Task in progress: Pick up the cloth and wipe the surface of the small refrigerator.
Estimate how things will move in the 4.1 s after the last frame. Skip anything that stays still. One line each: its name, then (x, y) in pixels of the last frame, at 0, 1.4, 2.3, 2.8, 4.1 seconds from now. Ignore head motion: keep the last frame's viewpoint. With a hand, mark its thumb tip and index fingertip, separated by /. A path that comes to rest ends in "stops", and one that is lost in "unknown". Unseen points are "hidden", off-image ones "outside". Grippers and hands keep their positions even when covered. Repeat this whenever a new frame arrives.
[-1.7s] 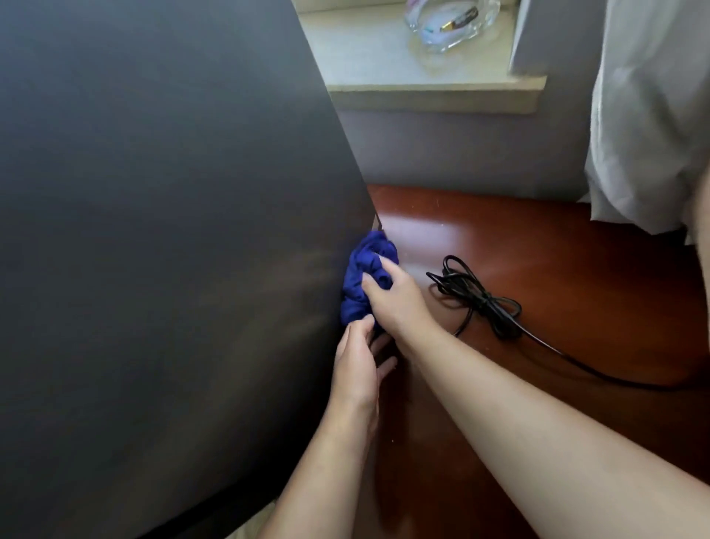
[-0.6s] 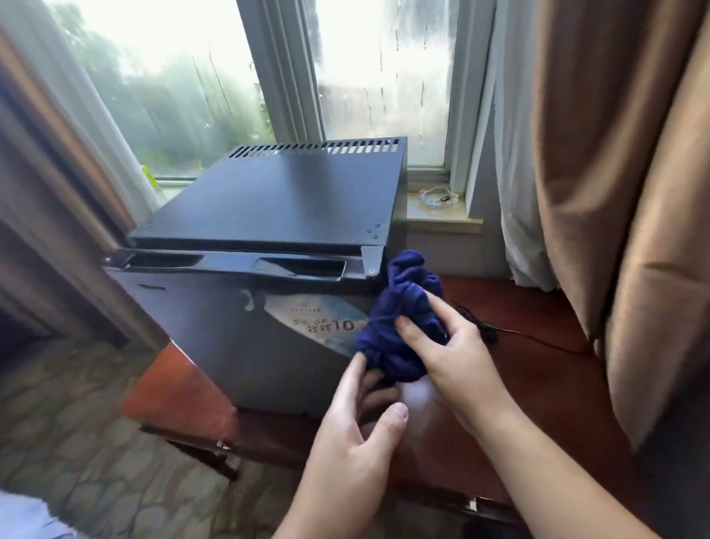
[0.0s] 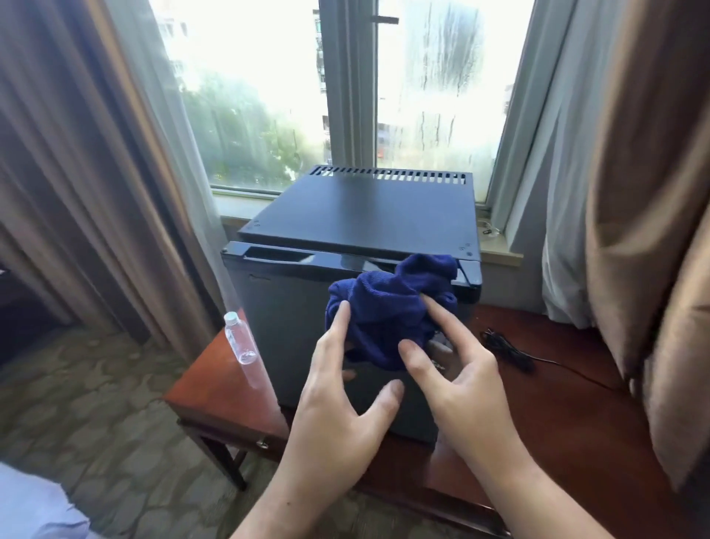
blue cloth: (390, 309) (260, 217) (250, 303) (283, 352) (264, 357)
left hand: (399, 385)/(348, 302) (251, 236)/(279, 170) (251, 303)/(258, 297) (286, 342)/(288, 346) (269, 344)/(275, 347)
right hand: (402, 348)/(415, 301) (261, 203)/(279, 181) (199, 288)/(194, 280) (235, 369)/(249, 373) (217, 375)/(220, 363)

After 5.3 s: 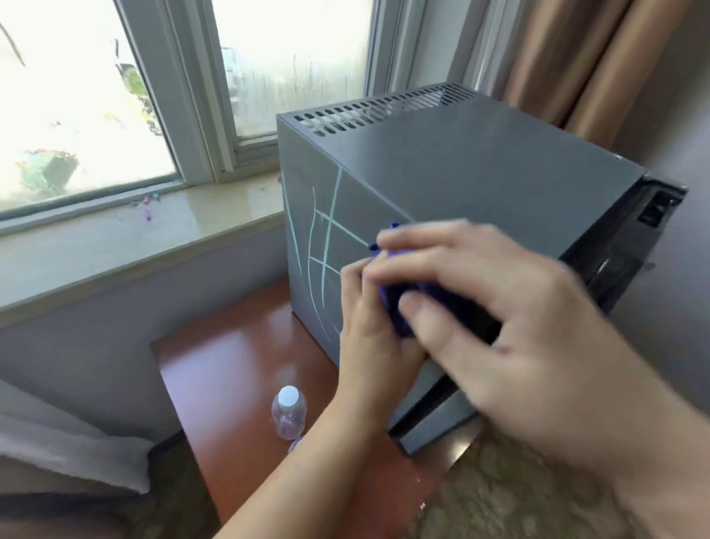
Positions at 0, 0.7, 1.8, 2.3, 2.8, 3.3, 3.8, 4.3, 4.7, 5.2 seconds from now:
blue cloth: (402, 298) (312, 178) (295, 194) (382, 358) (291, 201) (302, 268) (387, 321) (305, 267) (406, 394) (299, 267)
left hand: (408, 282)/(393, 238) (322, 184)/(299, 161) (307, 216)/(292, 196) (407, 375)/(395, 340) (291, 205)/(281, 187) (305, 265)/(287, 256) (376, 329)/(364, 285) (308, 261)/(291, 253) (411, 401)/(400, 377) (304, 263)/(293, 251)
right hand: (418, 283)/(378, 258) (413, 171)/(371, 169) (386, 178)/(371, 186) (394, 245)/(368, 228) (364, 372)/(350, 358) (376, 403)/(370, 393) (386, 418)/(376, 413) (403, 419)/(390, 413) (422, 470)/(409, 469) (340, 363)/(339, 348)

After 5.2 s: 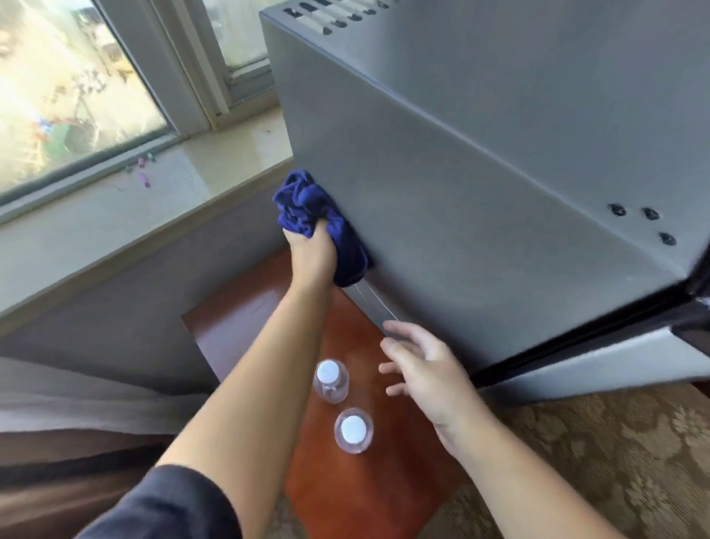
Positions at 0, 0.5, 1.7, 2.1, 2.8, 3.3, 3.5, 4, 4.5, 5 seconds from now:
blue cloth: (322, 224) (360, 304) (354, 264) (331, 266) (386, 332) (437, 381) (454, 367) (586, 228) (419, 322) (323, 244)
left hand: (327, 220)/(312, 206) (357, 284)/(363, 295) (346, 251)/(346, 245) (322, 247)/(316, 253) (367, 322)/(371, 338) (430, 366)/(425, 365) (440, 352)/(447, 362) (659, 265)/(594, 207) (451, 352)/(426, 316) (332, 258)/(326, 243)
right hand: (384, 338)/(380, 320) (422, 395)/(418, 384) (376, 300)/(365, 297) (336, 290)/(332, 283) (407, 365)/(407, 358) (492, 420)/(478, 403) (529, 432)/(516, 396) (660, 472)/(664, 317) (452, 396)/(452, 349) (340, 288)/(346, 265)

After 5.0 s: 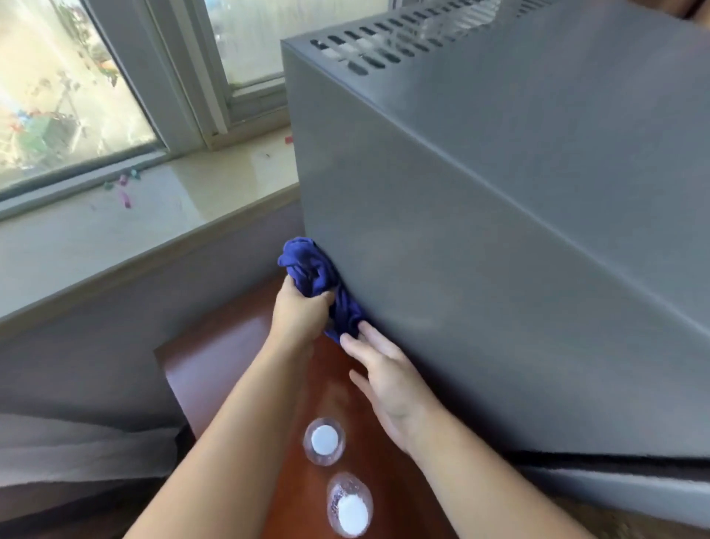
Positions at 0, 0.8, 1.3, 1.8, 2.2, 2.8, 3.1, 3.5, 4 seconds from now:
blue cloth: (322, 284) (332, 332) (434, 447) outside outside hidden hidden outside (449, 21)
left hand: (331, 302)/(324, 283) (342, 343)/(337, 343) (427, 423)/(410, 425) (514, 517)/(498, 511) outside unknown
right hand: (341, 342)/(348, 314) (350, 371)/(363, 356) (440, 484)/(446, 463) outside outside unknown

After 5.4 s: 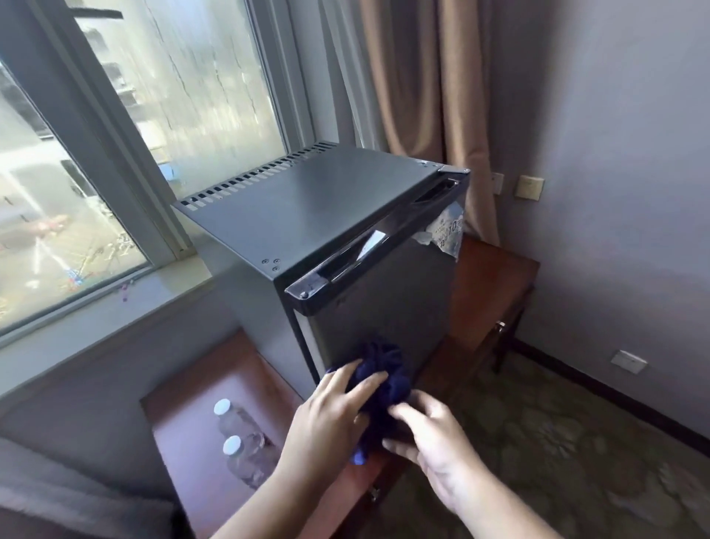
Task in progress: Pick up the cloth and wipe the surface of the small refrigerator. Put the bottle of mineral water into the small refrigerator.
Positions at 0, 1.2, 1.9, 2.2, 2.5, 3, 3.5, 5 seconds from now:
blue cloth: (379, 389) (419, 219) (481, 281) (467, 303) (468, 310) stops
clear water bottle with white cap: (235, 421) (235, 421) (235, 421) (235, 421) (235, 421) (235, 421) (234, 420) (282, 433)
clear water bottle with white cap: (251, 461) (251, 461) (251, 461) (251, 461) (251, 461) (251, 461) (246, 459) (337, 432)
dark mini refrigerator door: (388, 295) (388, 295) (388, 295) (388, 295) (388, 295) (388, 295) (388, 295) (425, 304)
left hand: (367, 427)/(384, 378) (448, 188)/(446, 148) (471, 297)/(479, 295) (453, 330)/(464, 327) (404, 377)/(415, 374) (247, 423)/(252, 430) (217, 422)/(237, 393) (285, 404)/(275, 389)
right hand: (389, 412)/(383, 401) (437, 217)/(448, 170) (488, 270)/(497, 256) (482, 309)/(482, 304) (447, 369)/(442, 364) (310, 453)/(304, 447) (219, 457)/(211, 415) (299, 429)/(309, 395)

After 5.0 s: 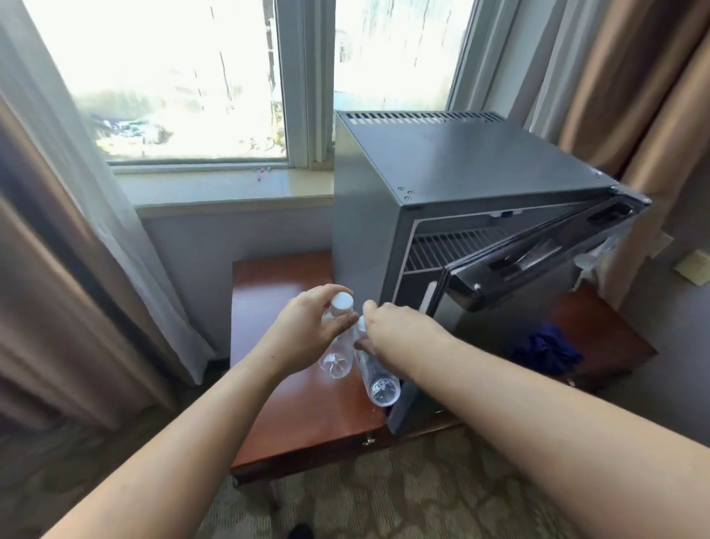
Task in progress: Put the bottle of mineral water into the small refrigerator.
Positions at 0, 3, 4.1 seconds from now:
clear water bottle with white cap: (338, 336) (444, 261) outside
clear water bottle with white cap: (376, 367) (468, 264) outside
dark mini refrigerator door: (521, 306) (592, 340) (667, 420)
left hand: (357, 313)/(352, 298) (446, 271)/(432, 264) outside
right hand: (357, 338)/(377, 319) (458, 270)/(463, 262) outside

